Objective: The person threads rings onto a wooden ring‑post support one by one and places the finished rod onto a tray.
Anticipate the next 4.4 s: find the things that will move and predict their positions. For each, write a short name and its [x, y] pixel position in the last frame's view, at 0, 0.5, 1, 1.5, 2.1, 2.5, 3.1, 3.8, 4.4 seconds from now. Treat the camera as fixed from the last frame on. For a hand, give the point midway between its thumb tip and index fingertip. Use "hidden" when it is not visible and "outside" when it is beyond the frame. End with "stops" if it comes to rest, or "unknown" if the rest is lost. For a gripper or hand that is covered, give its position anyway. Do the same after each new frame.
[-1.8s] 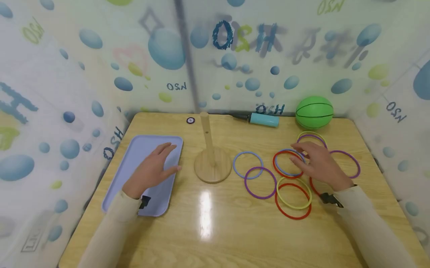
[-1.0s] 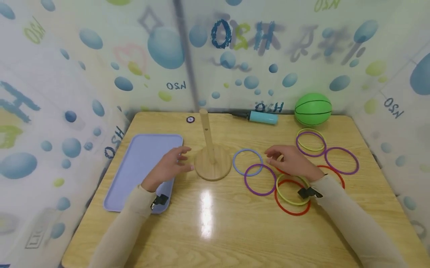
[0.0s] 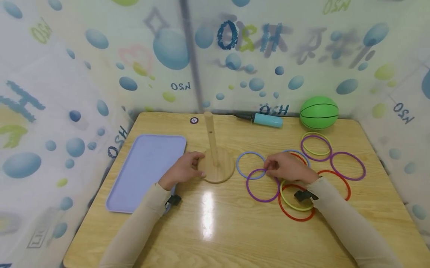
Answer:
purple ring: [263, 185] [261, 184] [254, 174] [241, 156] [216, 125] [214, 124] [219, 138] [225, 157] [226, 162]
right hand: [262, 172] [263, 170] [259, 162] [251, 146] [233, 120] [230, 120] [231, 134] [233, 151] [234, 158]

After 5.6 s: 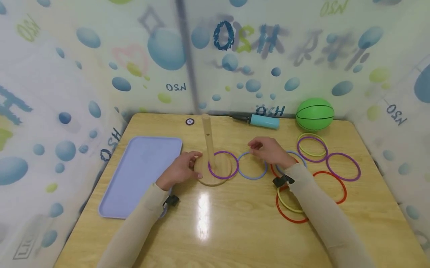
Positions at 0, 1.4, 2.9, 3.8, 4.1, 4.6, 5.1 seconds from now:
blue ring: [253, 166] [256, 168] [234, 134] [214, 139] [219, 149] [223, 164] [223, 165]
right hand: [246, 148] [253, 154] [245, 125] [225, 133] [229, 142] [230, 154] [230, 156]

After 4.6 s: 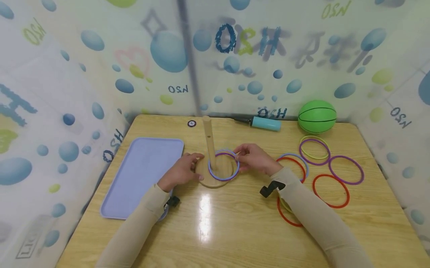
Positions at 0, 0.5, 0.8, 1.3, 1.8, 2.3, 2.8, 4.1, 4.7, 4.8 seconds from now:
red ring: [290, 170] [290, 170] [290, 170] [290, 170] [290, 170] [290, 171] [289, 176] [275, 156] [259, 146] [255, 143]
right hand: [232, 156] [232, 158] [237, 157] [257, 152] [283, 149] [289, 159] [288, 164] [283, 147] [270, 139] [267, 135]

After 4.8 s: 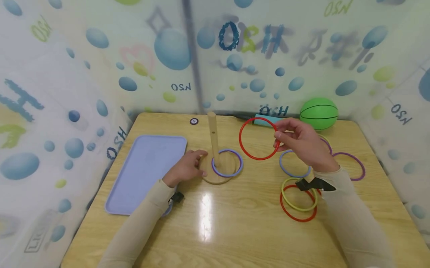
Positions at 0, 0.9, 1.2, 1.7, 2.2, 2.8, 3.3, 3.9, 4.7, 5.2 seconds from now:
red ring: [259, 138] [223, 123] [220, 129] [223, 142] [228, 155] [228, 162] stops
right hand: [271, 132] [237, 116] [232, 122] [232, 134] [235, 147] [234, 154] [235, 155] [247, 152] [280, 144] [283, 151]

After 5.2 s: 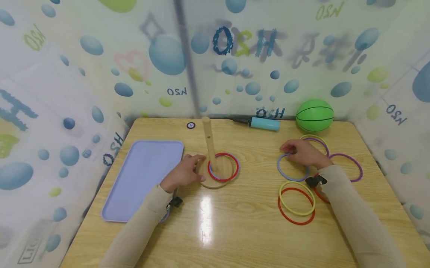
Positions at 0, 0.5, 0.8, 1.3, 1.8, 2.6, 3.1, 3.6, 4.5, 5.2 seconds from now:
blue ring: [293, 167] [284, 169] [281, 166] [272, 161] [256, 153] [230, 130] [212, 131] [217, 147] [224, 166] [225, 167]
right hand: [280, 153] [276, 155] [276, 152] [272, 146] [264, 141] [242, 125] [225, 126] [227, 141] [231, 157] [237, 157]

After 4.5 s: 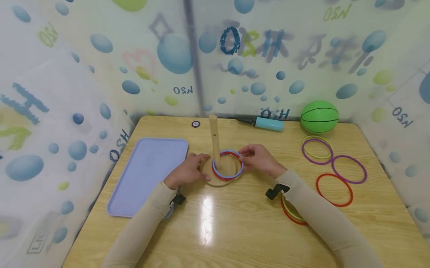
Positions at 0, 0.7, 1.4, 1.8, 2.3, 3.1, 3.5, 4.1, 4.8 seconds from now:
yellow ring: [300, 203] [300, 203] [300, 203] [300, 203] [301, 203] [290, 192] [281, 181] [264, 159] [232, 130]
right hand: [236, 156] [241, 156] [266, 159] [284, 169] [291, 186] [289, 176] [283, 166] [272, 148] [244, 123]

